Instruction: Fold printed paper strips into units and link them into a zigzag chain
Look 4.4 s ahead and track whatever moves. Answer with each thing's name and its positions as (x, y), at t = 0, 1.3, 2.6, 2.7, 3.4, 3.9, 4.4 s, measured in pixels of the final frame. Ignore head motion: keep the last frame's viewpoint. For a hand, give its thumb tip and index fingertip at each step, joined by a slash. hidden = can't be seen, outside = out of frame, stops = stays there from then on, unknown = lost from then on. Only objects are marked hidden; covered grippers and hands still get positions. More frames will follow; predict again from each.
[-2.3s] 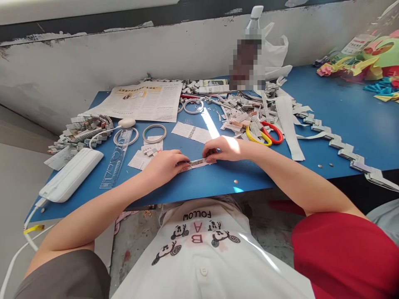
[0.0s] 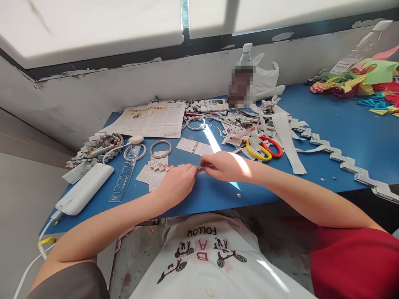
folded printed paper strip: (201, 169) (204, 179) (196, 162) (197, 163) (189, 152) (190, 156) (198, 176)
left hand: (191, 175)/(194, 175) (205, 184)/(196, 195) (193, 165)/(192, 174) (194, 167)/(194, 175) (190, 163)/(194, 150) (191, 159)/(186, 171) (198, 174)/(189, 185)
right hand: (207, 168)/(203, 169) (207, 182)/(201, 183) (196, 171)/(193, 156) (197, 170)/(194, 160) (199, 154)/(204, 159) (200, 161)/(196, 158) (204, 177)/(203, 177)

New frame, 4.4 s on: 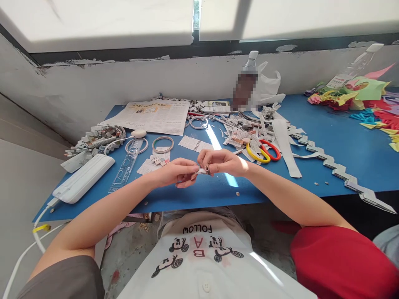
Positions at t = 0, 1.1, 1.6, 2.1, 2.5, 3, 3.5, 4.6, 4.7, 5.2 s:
folded printed paper strip: (201, 170) (201, 169) (203, 157) (201, 158) (203, 157) (202, 168) (202, 168) (198, 161) (198, 163) (203, 164)
left hand: (202, 168)/(192, 179) (204, 173)/(200, 179) (200, 162)/(202, 168) (200, 161)/(202, 167) (200, 160)/(200, 168) (204, 168)/(202, 177) (205, 168)/(205, 176) (198, 161)/(200, 165) (200, 161)/(203, 167) (205, 167)/(209, 165)
right hand: (208, 171)/(206, 171) (203, 173)/(205, 173) (209, 154)/(210, 152) (205, 157)/(203, 156) (211, 157)/(203, 154) (205, 171)/(208, 173) (202, 170)/(205, 168) (201, 169)/(201, 164) (198, 172)/(202, 165) (199, 169)/(200, 166)

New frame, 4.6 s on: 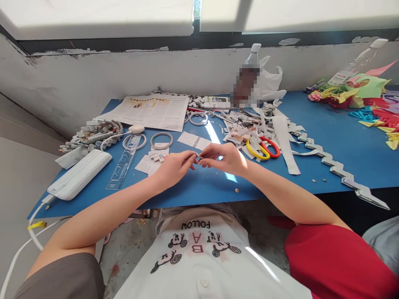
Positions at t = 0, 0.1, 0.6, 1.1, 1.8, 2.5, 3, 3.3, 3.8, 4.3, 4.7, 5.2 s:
short zigzag paper chain: (157, 158) (157, 158) (157, 158) (157, 158) (157, 158) (157, 158) (157, 158) (157, 158) (157, 158) (169, 162) (173, 158) (185, 165)
left hand: (197, 158)/(199, 162) (199, 158)/(202, 163) (205, 164)/(209, 161) (200, 159)/(207, 157) (205, 164)/(207, 161) (204, 161)/(200, 164) (201, 157)/(197, 162) (197, 153)/(191, 161) (197, 157)/(191, 166) (173, 170)/(181, 162) (178, 161)/(179, 159) (194, 152)/(191, 148)
right hand: (200, 166)/(200, 160) (197, 169)/(202, 161) (198, 165)/(200, 162) (199, 166)/(199, 165) (202, 162)/(201, 165) (200, 160)/(199, 157) (198, 153)/(198, 157) (196, 160)/(193, 153) (196, 161)/(192, 153) (195, 159)/(197, 158) (197, 165)/(197, 160) (200, 158)/(195, 158)

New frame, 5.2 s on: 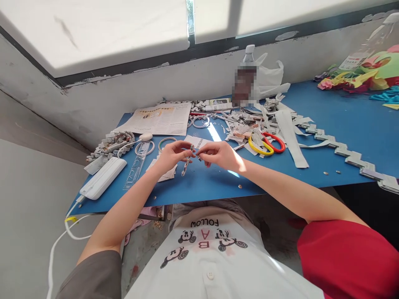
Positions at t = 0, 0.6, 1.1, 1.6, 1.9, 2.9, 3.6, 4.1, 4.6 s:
short zigzag paper chain: (186, 164) (192, 168) (199, 163) (197, 159) (197, 156) (193, 163) (195, 168) stops
right hand: (201, 158)/(197, 158) (198, 156)/(198, 158) (200, 150)/(197, 150) (203, 150)/(202, 148) (203, 156)/(201, 155) (201, 159)/(197, 160) (202, 156)/(201, 152) (202, 156)/(204, 149) (206, 158)/(201, 153)

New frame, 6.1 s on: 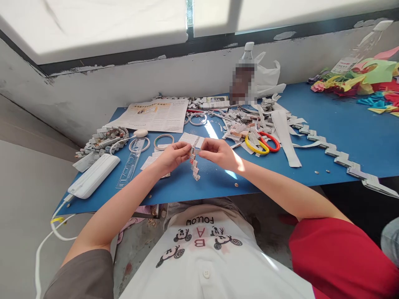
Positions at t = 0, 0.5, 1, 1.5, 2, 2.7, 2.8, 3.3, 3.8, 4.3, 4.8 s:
short zigzag paper chain: (195, 165) (201, 167) (201, 161) (200, 157) (201, 159) (201, 161) (201, 161) (196, 157) stops
left hand: (193, 146)/(193, 150) (197, 150)/(193, 153) (195, 149)/(192, 145) (196, 150)/(192, 141) (195, 148)/(192, 143) (195, 150)/(194, 145) (195, 149)/(194, 145) (194, 151)/(195, 146) (193, 154)/(198, 151) stops
right hand: (198, 154)/(205, 156) (198, 154)/(207, 157) (198, 148)/(200, 153) (198, 148)/(200, 151) (199, 149)/(199, 144) (198, 151)/(199, 151) stops

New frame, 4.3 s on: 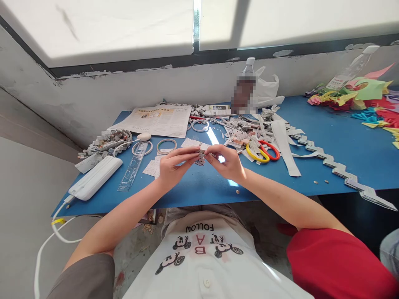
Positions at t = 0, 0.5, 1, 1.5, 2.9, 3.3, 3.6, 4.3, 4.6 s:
short zigzag paper chain: (200, 159) (200, 160) (200, 161) (200, 161) (201, 170) stops
left hand: (197, 159)/(201, 157) (198, 159)/(202, 157) (195, 163)/(204, 156) (196, 164)/(205, 159) (199, 152)/(197, 156) (197, 151)/(195, 155) (197, 150)/(195, 155) (198, 152)/(197, 157) (199, 154)/(197, 158)

